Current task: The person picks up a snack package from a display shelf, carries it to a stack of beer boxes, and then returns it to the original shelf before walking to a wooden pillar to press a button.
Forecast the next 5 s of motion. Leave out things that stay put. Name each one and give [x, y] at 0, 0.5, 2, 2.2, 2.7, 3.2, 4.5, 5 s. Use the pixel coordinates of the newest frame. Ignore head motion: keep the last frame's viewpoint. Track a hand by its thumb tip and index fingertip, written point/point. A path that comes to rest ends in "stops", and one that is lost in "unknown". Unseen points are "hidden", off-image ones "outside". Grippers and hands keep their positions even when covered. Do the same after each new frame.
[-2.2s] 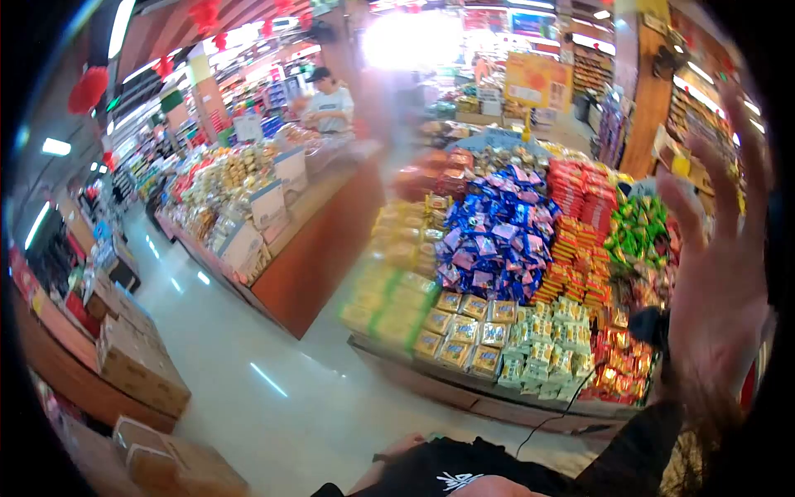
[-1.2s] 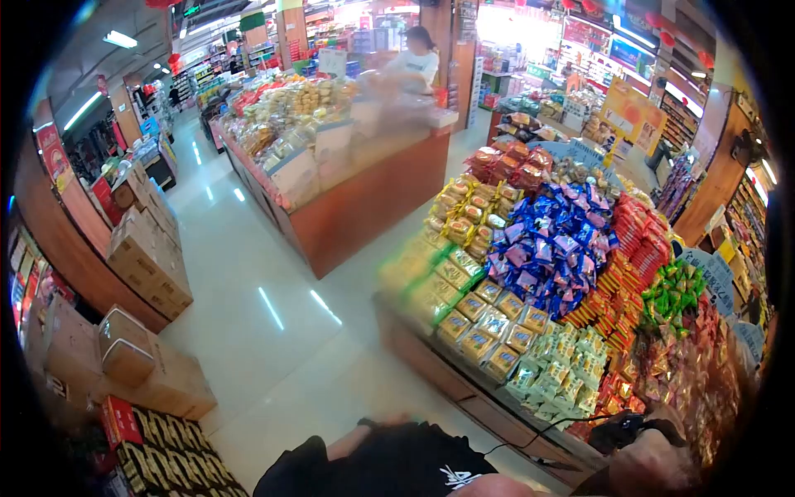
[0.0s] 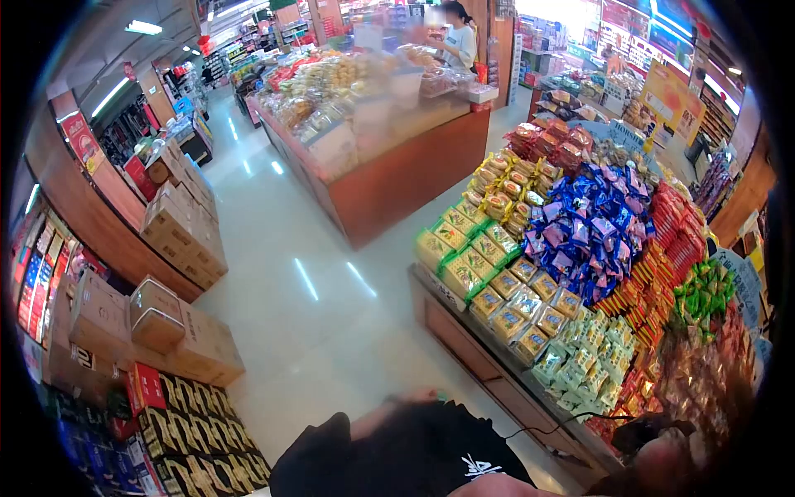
green and yellow snack package: [461, 281] [461, 281] [461, 281] [461, 281] [463, 275] [468, 275] [399, 360] [358, 365]
left hand: [437, 403]/[437, 403] [438, 399]/[436, 400] [446, 288]/[436, 267] [453, 278]/[443, 255] [454, 277]/[447, 257] [449, 283]/[450, 260] [376, 370]/[383, 373] [342, 384]/[342, 387]
right hand: [659, 464]/[714, 428] [647, 467]/[702, 434] [467, 320]/[479, 310] [472, 304]/[483, 299] [479, 287]/[479, 293] [487, 278]/[489, 281] [415, 347]/[418, 349] [367, 345]/[372, 351]

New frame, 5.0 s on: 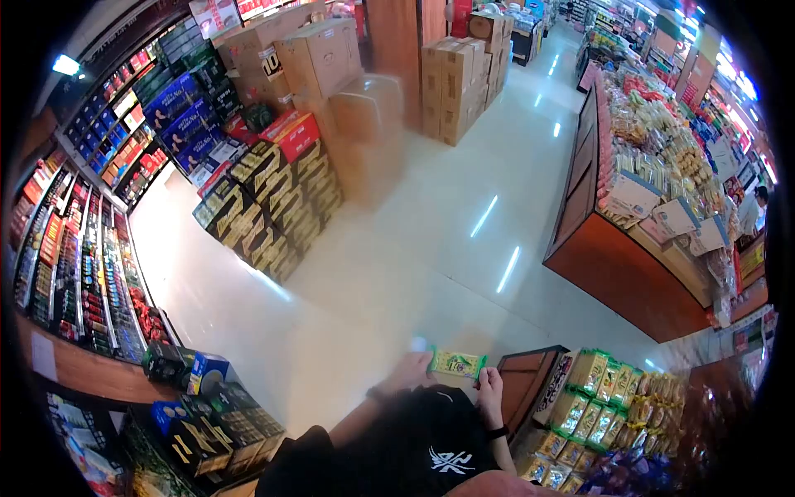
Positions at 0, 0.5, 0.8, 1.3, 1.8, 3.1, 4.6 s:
green and yellow snack package: [457, 363] [439, 310] [412, 286] [365, 286] [309, 274] [258, 235] [229, 222]
left hand: [434, 362]/[429, 360] [414, 299]/[412, 310] [389, 276]/[389, 284] [337, 280]/[335, 285] [269, 267]/[271, 271] [225, 220]/[223, 222] [198, 217]/[193, 215]
right hand: [484, 368]/[479, 374] [465, 301]/[461, 309] [435, 270]/[435, 278] [373, 262]/[377, 264] [304, 253]/[309, 255] [250, 209]/[250, 206] [200, 195]/[202, 191]

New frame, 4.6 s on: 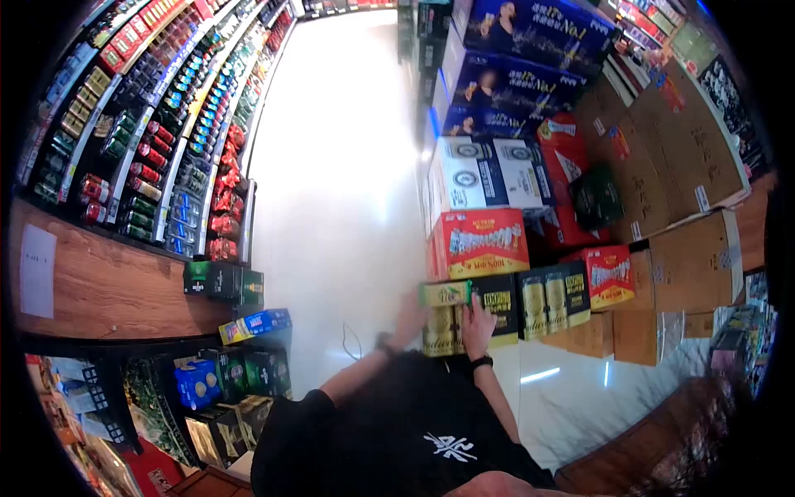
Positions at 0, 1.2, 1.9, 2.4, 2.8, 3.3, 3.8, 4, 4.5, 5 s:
left hand: [427, 308]/[419, 286] [422, 299]/[425, 287] [427, 321]/[419, 311] [438, 369]/[432, 364] [453, 398]/[447, 389] [429, 494]/[427, 489] outside outside outside outside
right hand: [466, 307]/[473, 294] [471, 308]/[474, 301] [472, 319]/[480, 308] [470, 342]/[476, 339] [475, 379]/[472, 376] [440, 478]/[438, 475] outside outside outside outside

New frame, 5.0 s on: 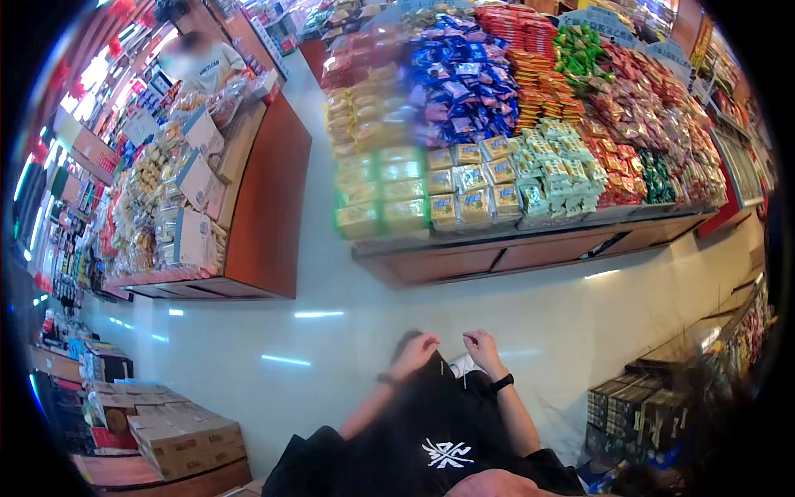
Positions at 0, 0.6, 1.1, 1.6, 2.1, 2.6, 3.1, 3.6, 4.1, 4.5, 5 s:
green and yellow snack package: [358, 216] [358, 216] [355, 215] [354, 219] [433, 276] [526, 387] [529, 460] outside outside outside outside
left hand: [437, 344]/[437, 340] [340, 231]/[330, 230] [337, 215]/[335, 214] [333, 213]/[332, 212] [409, 251]/[411, 252] [530, 359]/[522, 358] [546, 444]/[542, 438] outside/[536, 496] outside outside outside
right hand: [467, 339]/[466, 335] [386, 250]/[389, 237] [362, 219]/[372, 203] [370, 222]/[376, 214] [453, 289]/[460, 285] [534, 408]/[529, 408] [521, 479]/[517, 476] outside outside outside outside

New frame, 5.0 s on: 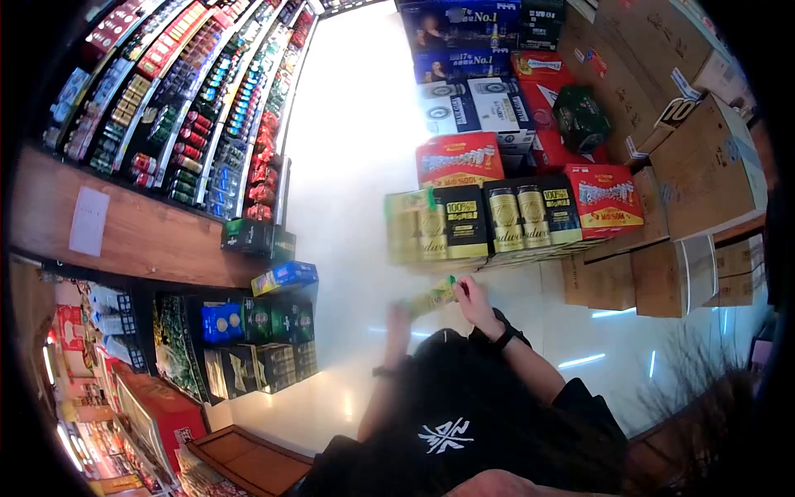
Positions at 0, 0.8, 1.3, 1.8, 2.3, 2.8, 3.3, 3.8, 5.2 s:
green and yellow snack package: [431, 299] [455, 204] [456, 202] [456, 201] [455, 203] [455, 200] stops
left hand: [404, 304]/[405, 303] [456, 220]/[436, 196] [455, 223]/[433, 203] [453, 225]/[433, 205] [454, 222]/[432, 202] [454, 222]/[434, 202] [453, 221]/[432, 201] [446, 321]/[442, 315] outside
right hand: [456, 287]/[458, 287] [472, 198]/[478, 195] [474, 194]/[482, 188] [471, 200]/[480, 188] [467, 204]/[476, 186] [465, 201]/[473, 181] [466, 216]/[479, 188] [452, 307]/[452, 306] outside

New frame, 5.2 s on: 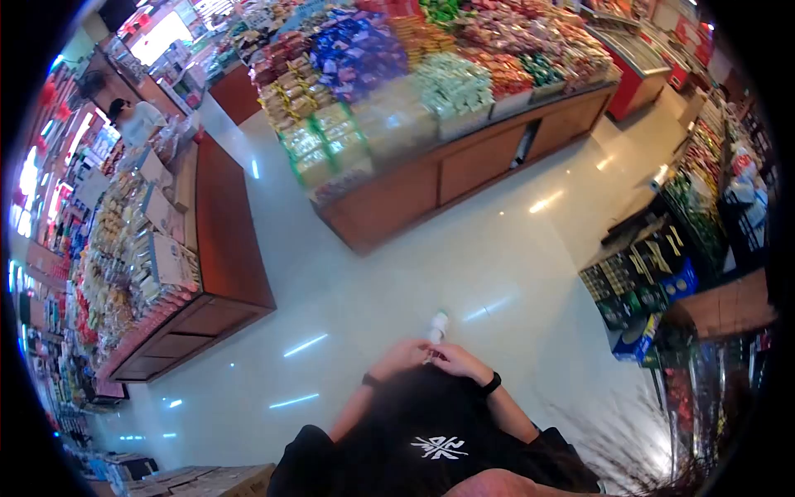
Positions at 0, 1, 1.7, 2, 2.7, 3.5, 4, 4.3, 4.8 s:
green and yellow snack package: [350, 159] [350, 159] [359, 164] [360, 166] [364, 174] [459, 265] [486, 334] [491, 368] [532, 411]
left hand: [429, 350]/[433, 347] [377, 213]/[360, 196] [344, 159]/[329, 157] [342, 155]/[330, 153] [337, 153]/[336, 149] [450, 217]/[449, 229] [506, 302]/[496, 304] [526, 353]/[518, 351] [579, 403]/[571, 399]
right hand: [433, 359]/[428, 351] [408, 211]/[406, 214] [358, 139]/[366, 136] [360, 140]/[365, 138] [364, 152]/[369, 149] [473, 268]/[471, 269] [494, 355]/[491, 355] [498, 396]/[496, 395] [543, 438]/[540, 436]

